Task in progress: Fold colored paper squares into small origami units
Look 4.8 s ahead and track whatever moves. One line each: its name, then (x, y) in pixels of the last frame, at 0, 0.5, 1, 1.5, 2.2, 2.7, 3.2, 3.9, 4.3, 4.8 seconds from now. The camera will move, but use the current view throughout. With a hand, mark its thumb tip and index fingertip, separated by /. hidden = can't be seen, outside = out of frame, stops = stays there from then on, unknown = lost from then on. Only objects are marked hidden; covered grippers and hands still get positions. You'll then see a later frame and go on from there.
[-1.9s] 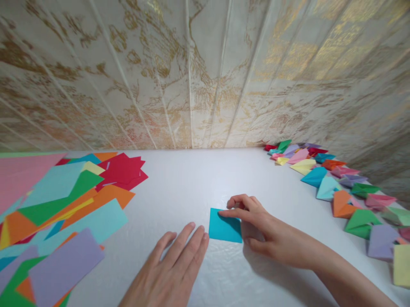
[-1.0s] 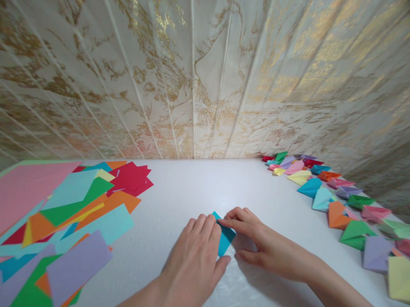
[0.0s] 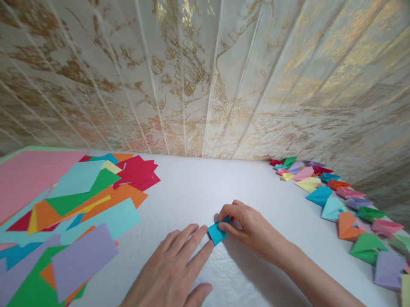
blue origami paper: (219, 231) (218, 231) (218, 231) (220, 229) (219, 233) (217, 237) (210, 229) (207, 239) (210, 237) (208, 234)
left hand: (202, 273)/(214, 243) (209, 282)/(215, 247) (211, 284)/(215, 247) (213, 286)/(215, 248) (200, 282)/(214, 245) (190, 267)/(207, 246) (188, 272)/(204, 229) (203, 275)/(207, 243) (208, 283)/(206, 243) (205, 277)/(209, 258)
right hand: (221, 224)/(220, 227) (221, 223)/(218, 226) (221, 223)/(217, 227) (220, 236)/(214, 220) (242, 236)/(218, 216) (230, 236)/(214, 238) (219, 228)/(204, 213) (218, 234)/(205, 232) (218, 247)/(209, 254) (216, 239)/(220, 245)

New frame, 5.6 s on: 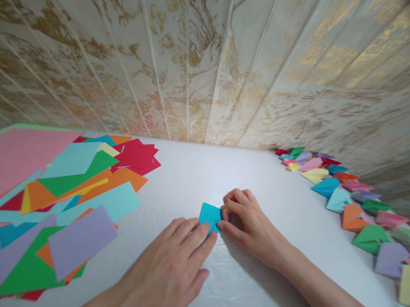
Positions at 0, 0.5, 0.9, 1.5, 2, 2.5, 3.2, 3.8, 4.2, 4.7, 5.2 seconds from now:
left hand: (211, 262)/(218, 239) (215, 269)/(221, 239) (208, 272)/(219, 246) (218, 284)/(222, 242) (206, 250)/(212, 239) (203, 220)/(205, 229) (205, 217)/(205, 225) (204, 217)/(206, 224) (205, 221)/(209, 226) (203, 222)/(209, 223) (198, 220)/(209, 222)
right hand: (220, 221)/(224, 224) (220, 221)/(224, 224) (222, 228)/(222, 220) (226, 223)/(219, 224) (223, 243)/(218, 228) (222, 227)/(216, 227) (238, 241)/(217, 243) (228, 249)/(213, 250) (224, 244)/(212, 247) (223, 246)/(210, 247) (220, 243)/(209, 246)

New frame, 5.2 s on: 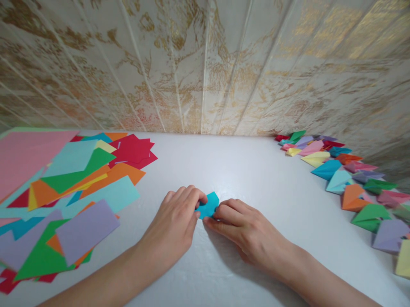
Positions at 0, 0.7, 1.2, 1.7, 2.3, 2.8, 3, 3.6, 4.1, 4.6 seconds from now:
blue origami paper: (208, 206) (206, 207) (212, 212) (215, 210) (213, 209) (214, 209) (214, 209) (213, 210) (216, 200) (211, 197)
left hand: (195, 208)/(206, 209) (185, 241)/(208, 222) (212, 218)/(210, 206) (209, 223)/(216, 210) (207, 206)/(206, 209) (205, 204)/(204, 207) (204, 204)/(207, 198) (203, 204)/(209, 201) (203, 198)/(207, 190) (201, 204)/(203, 209)
right hand: (216, 227)/(207, 231) (223, 235)/(211, 239) (233, 222)/(210, 216) (223, 218)/(213, 213) (219, 206)/(217, 211) (216, 204)/(218, 204) (217, 206)/(218, 203) (233, 207)/(219, 195) (226, 199)/(225, 206) (221, 201)/(221, 205)

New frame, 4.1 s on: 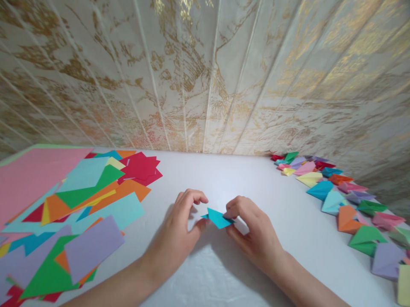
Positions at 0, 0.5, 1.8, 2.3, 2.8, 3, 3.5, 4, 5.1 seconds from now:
blue origami paper: (218, 219) (212, 216) (212, 214) (210, 215) (212, 213) (213, 213) (216, 224) (210, 207) (210, 210)
left hand: (205, 217)/(210, 209) (203, 222)/(205, 228) (204, 212)/(207, 215) (199, 214)/(208, 216) (207, 220)/(208, 217) (207, 215)/(206, 217) (216, 218)/(215, 222) (214, 215)/(208, 208) (205, 209)/(203, 214)
right hand: (227, 218)/(225, 225) (222, 220)/(221, 224) (219, 211)/(222, 211) (225, 214)/(216, 213) (220, 220)/(211, 214) (217, 219)/(212, 214) (213, 228)/(213, 229) (212, 216)/(207, 213) (215, 207)/(216, 202)

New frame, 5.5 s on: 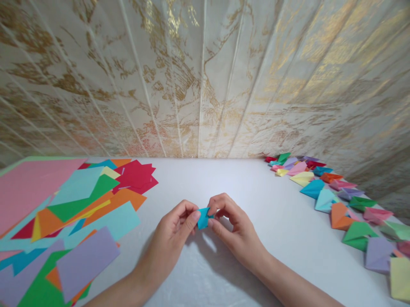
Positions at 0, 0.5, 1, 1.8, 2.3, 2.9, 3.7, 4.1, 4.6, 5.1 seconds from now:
blue origami paper: (204, 218) (202, 216) (202, 217) (207, 212) (210, 218) (212, 216) (210, 215) (203, 216) (202, 219) (202, 223)
left hand: (200, 210)/(199, 221) (199, 206)/(197, 220) (198, 207)/(196, 222) (203, 218)/(205, 227) (203, 219)/(206, 228) (204, 224)/(206, 226) (207, 220)/(206, 207) (206, 216)/(207, 215) (207, 220)/(210, 223) (202, 220)/(212, 219)
right hand: (210, 219)/(210, 219) (209, 226)/(201, 225) (211, 222)/(201, 225) (211, 219)/(212, 225) (213, 220)/(212, 216) (212, 218)/(212, 221) (217, 216)/(214, 224) (220, 219)/(210, 218) (211, 219)/(209, 226) (208, 227)/(207, 239)

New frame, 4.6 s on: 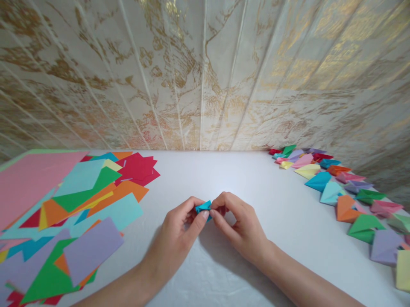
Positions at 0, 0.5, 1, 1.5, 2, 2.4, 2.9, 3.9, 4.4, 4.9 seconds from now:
blue origami paper: (204, 210) (204, 214) (206, 210) (210, 211) (206, 214) (209, 218) (207, 215) (208, 217) (208, 218) (207, 215)
left hand: (209, 211)/(212, 214) (204, 211)/(214, 210) (209, 217)/(208, 197) (205, 212)/(205, 222) (198, 211)/(203, 213) (204, 219)/(206, 218) (201, 219)/(202, 224) (195, 210)/(198, 216) (197, 212)/(209, 206) (196, 214)/(204, 214)
right hand: (213, 210)/(211, 217) (210, 217)/(209, 230) (209, 207)/(213, 209) (206, 212)/(207, 208) (214, 212)/(206, 222) (223, 216)/(207, 219) (213, 217)/(207, 221) (212, 209)/(216, 215) (219, 210)/(216, 210) (212, 222)/(211, 213)

